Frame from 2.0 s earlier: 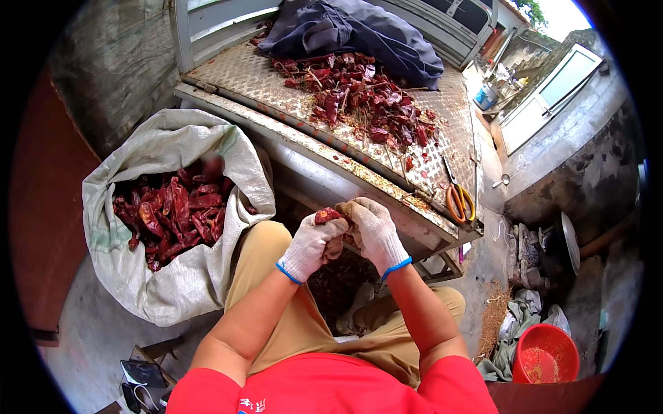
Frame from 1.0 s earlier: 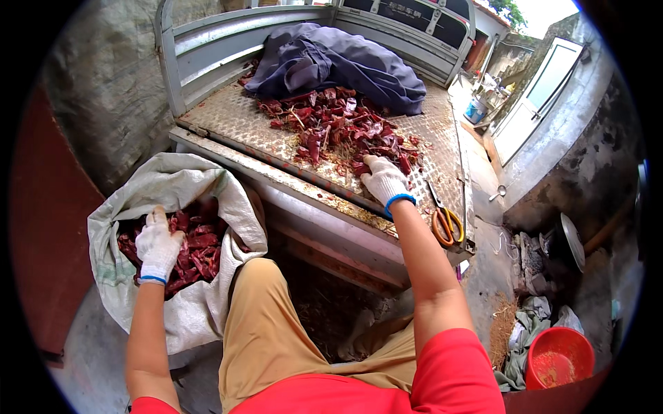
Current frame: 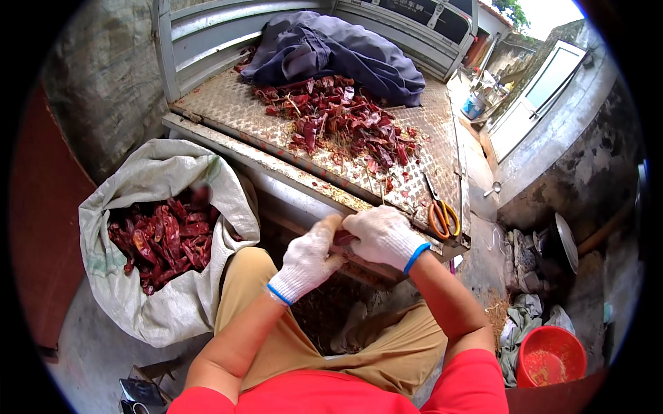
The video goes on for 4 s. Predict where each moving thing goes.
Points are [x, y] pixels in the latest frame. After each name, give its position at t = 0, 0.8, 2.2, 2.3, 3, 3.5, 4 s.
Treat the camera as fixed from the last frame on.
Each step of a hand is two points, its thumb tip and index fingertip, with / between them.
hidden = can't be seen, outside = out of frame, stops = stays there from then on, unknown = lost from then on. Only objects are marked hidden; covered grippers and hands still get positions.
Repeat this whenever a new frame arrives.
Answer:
bunch of dried red chilies: [343, 238] [329, 244] [319, 241] [318, 241] [322, 239] [321, 243] [319, 246]
left hand: [339, 256]/[335, 218] [334, 252]/[338, 250] [326, 249]/[329, 248] [330, 249]/[328, 249] [329, 242]/[336, 231] [326, 249]/[338, 242] [330, 254]/[331, 252]
right hand: [351, 238]/[357, 234] [338, 244]/[335, 228] [394, 175]/[399, 175] [392, 164]/[404, 160] [354, 251]/[356, 240] [336, 242]/[332, 232] [330, 234]/[324, 236]

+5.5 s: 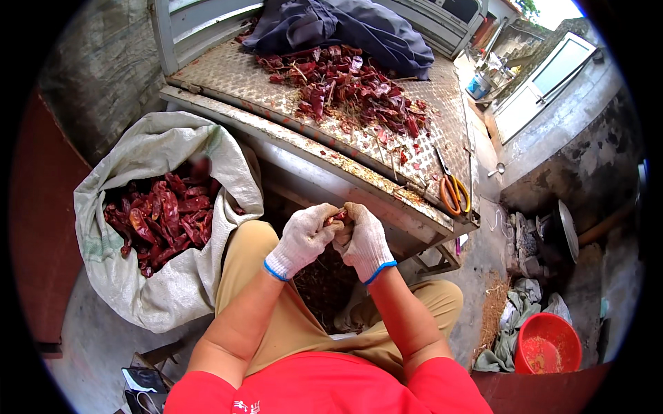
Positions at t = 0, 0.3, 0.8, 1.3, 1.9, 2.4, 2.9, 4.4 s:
bunch of dried red chilies: [338, 217] [332, 216] [321, 209] [318, 204] [321, 204] [318, 205] [316, 207] [317, 212]
left hand: [334, 226]/[338, 215] [337, 224]/[340, 213] [330, 218]/[331, 210] [328, 210]/[327, 204] [328, 210]/[331, 199] [329, 214]/[333, 200] [329, 217]/[333, 207] [325, 219]/[326, 214]
right hand: [347, 205]/[343, 213] [356, 198]/[351, 204] [394, 131]/[393, 120] [385, 127]/[377, 111] [347, 210]/[338, 202] [340, 217]/[325, 195] [338, 211]/[332, 205] [340, 227]/[343, 210]

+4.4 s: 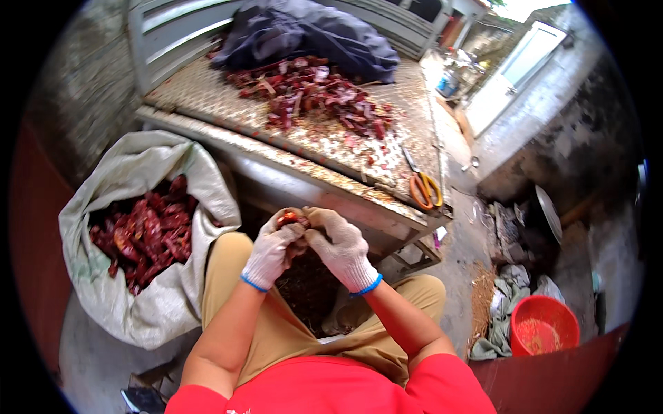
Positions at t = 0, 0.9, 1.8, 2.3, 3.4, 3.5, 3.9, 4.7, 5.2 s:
orange-handled scissors: [421, 181] [419, 186] [337, 235] [339, 237] [417, 183] [425, 178] stops
bunch of dried red chilies: [290, 219] [288, 216] [294, 219] [294, 222] [265, 207] [239, 197] [131, 208] hidden hidden
left hand: [298, 226]/[300, 221] [296, 222]/[299, 215] [304, 235]/[303, 221] [304, 238]/[304, 225] [268, 213]/[273, 206] [239, 201]/[241, 195] [138, 215]/[127, 200] [270, 213]/[260, 190] [302, 222]/[301, 212]
right hand: [313, 232]/[315, 215] [431, 210]/[435, 204] [342, 264]/[359, 233] [343, 267]/[358, 233] [415, 191]/[427, 196] [424, 184]/[437, 193] [339, 136]/[352, 131] [357, 128]/[361, 120] [392, 130]/[390, 122]

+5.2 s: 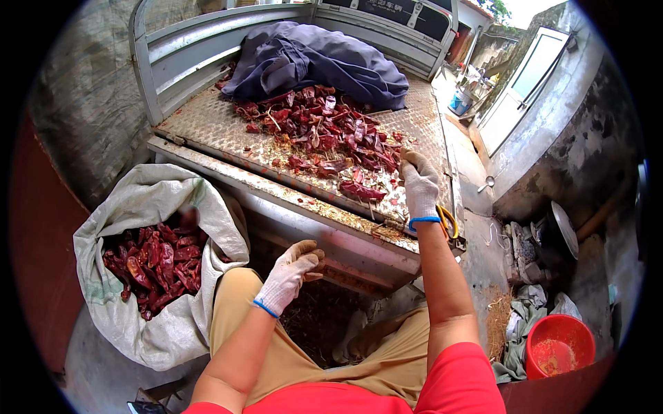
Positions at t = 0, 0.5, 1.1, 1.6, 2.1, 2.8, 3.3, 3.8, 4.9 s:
bunch of dried red chilies with stems: [402, 157] [322, 259] [317, 258] [315, 271] [317, 281] [299, 261] [317, 267] [310, 260] [311, 257]
left hand: [311, 257]/[311, 246] [311, 256]/[319, 245] [317, 263]/[326, 261] [314, 268]/[329, 271] [319, 276]/[327, 274] [295, 261]/[301, 263] [316, 268]/[319, 273] [313, 263]/[317, 263] [306, 248]/[318, 242]
right hand: [400, 161]/[399, 153] [341, 249]/[326, 232] [331, 249]/[324, 235] [327, 269]/[319, 258] [324, 279]/[316, 267] [305, 254]/[301, 247] [319, 250]/[311, 252] [352, 255]/[347, 243] [323, 274]/[327, 267]

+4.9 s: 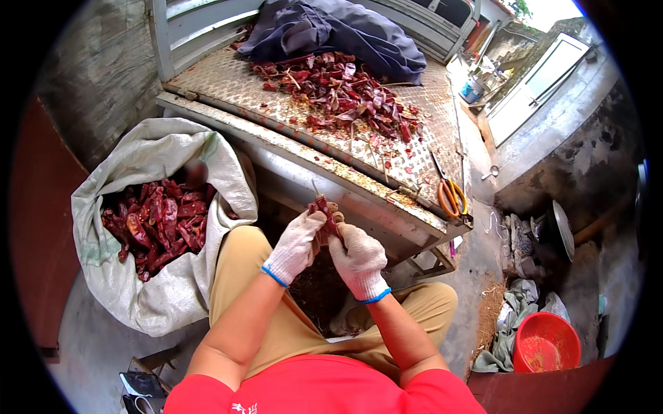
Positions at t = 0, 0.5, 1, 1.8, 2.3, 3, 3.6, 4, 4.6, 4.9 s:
bunch of dried red chilies with stems: [323, 219] [319, 226] [319, 223] [305, 218] [308, 215] [315, 226] [304, 218] [300, 211] [307, 212] [312, 217]
left hand: [319, 210]/[330, 205] [322, 215]/[332, 211] [331, 234]/[334, 225] [318, 219]/[317, 219] [317, 209]/[326, 198] [328, 228]/[330, 221] [317, 218]/[319, 213] [311, 211]/[315, 209] [318, 213]/[316, 203] [324, 220]/[326, 207]
right hand: [334, 237]/[339, 230] [336, 210]/[336, 203] [331, 211]/[325, 215] [346, 125]/[336, 118] [346, 169]/[341, 170] [328, 199]/[321, 209] [328, 163]/[341, 161] [331, 127]/[336, 125] [322, 228]/[326, 223] [334, 209]/[330, 203]

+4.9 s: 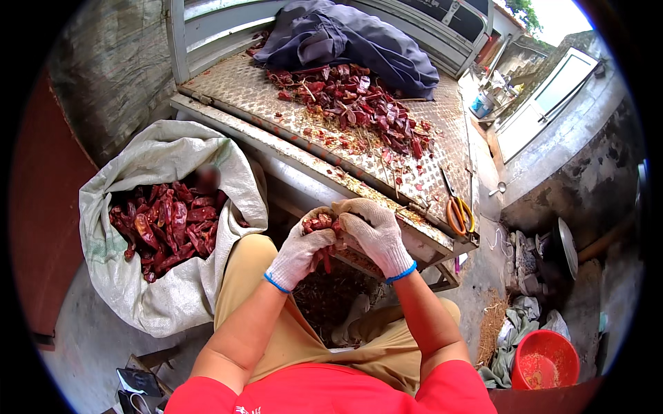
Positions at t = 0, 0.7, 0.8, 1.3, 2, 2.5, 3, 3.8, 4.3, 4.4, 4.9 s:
left hand: [334, 232]/[336, 220] [340, 245]/[340, 235] [340, 246]/[338, 235] [335, 242]/[336, 233] [332, 238]/[332, 227] [321, 229]/[322, 218] [325, 229]/[328, 210] [340, 244]/[340, 227] [332, 234]/[339, 222] [327, 232]/[337, 221] [332, 236]/[334, 224]
right hand: [344, 222]/[341, 216] [343, 223]/[336, 228] [348, 221]/[341, 226] [407, 161]/[406, 161] [417, 159]/[414, 164] [343, 223]/[349, 221] [411, 146]/[412, 142] [365, 221]/[362, 215] [349, 225]/[345, 209] [346, 227]/[340, 210] [344, 212]/[335, 218]

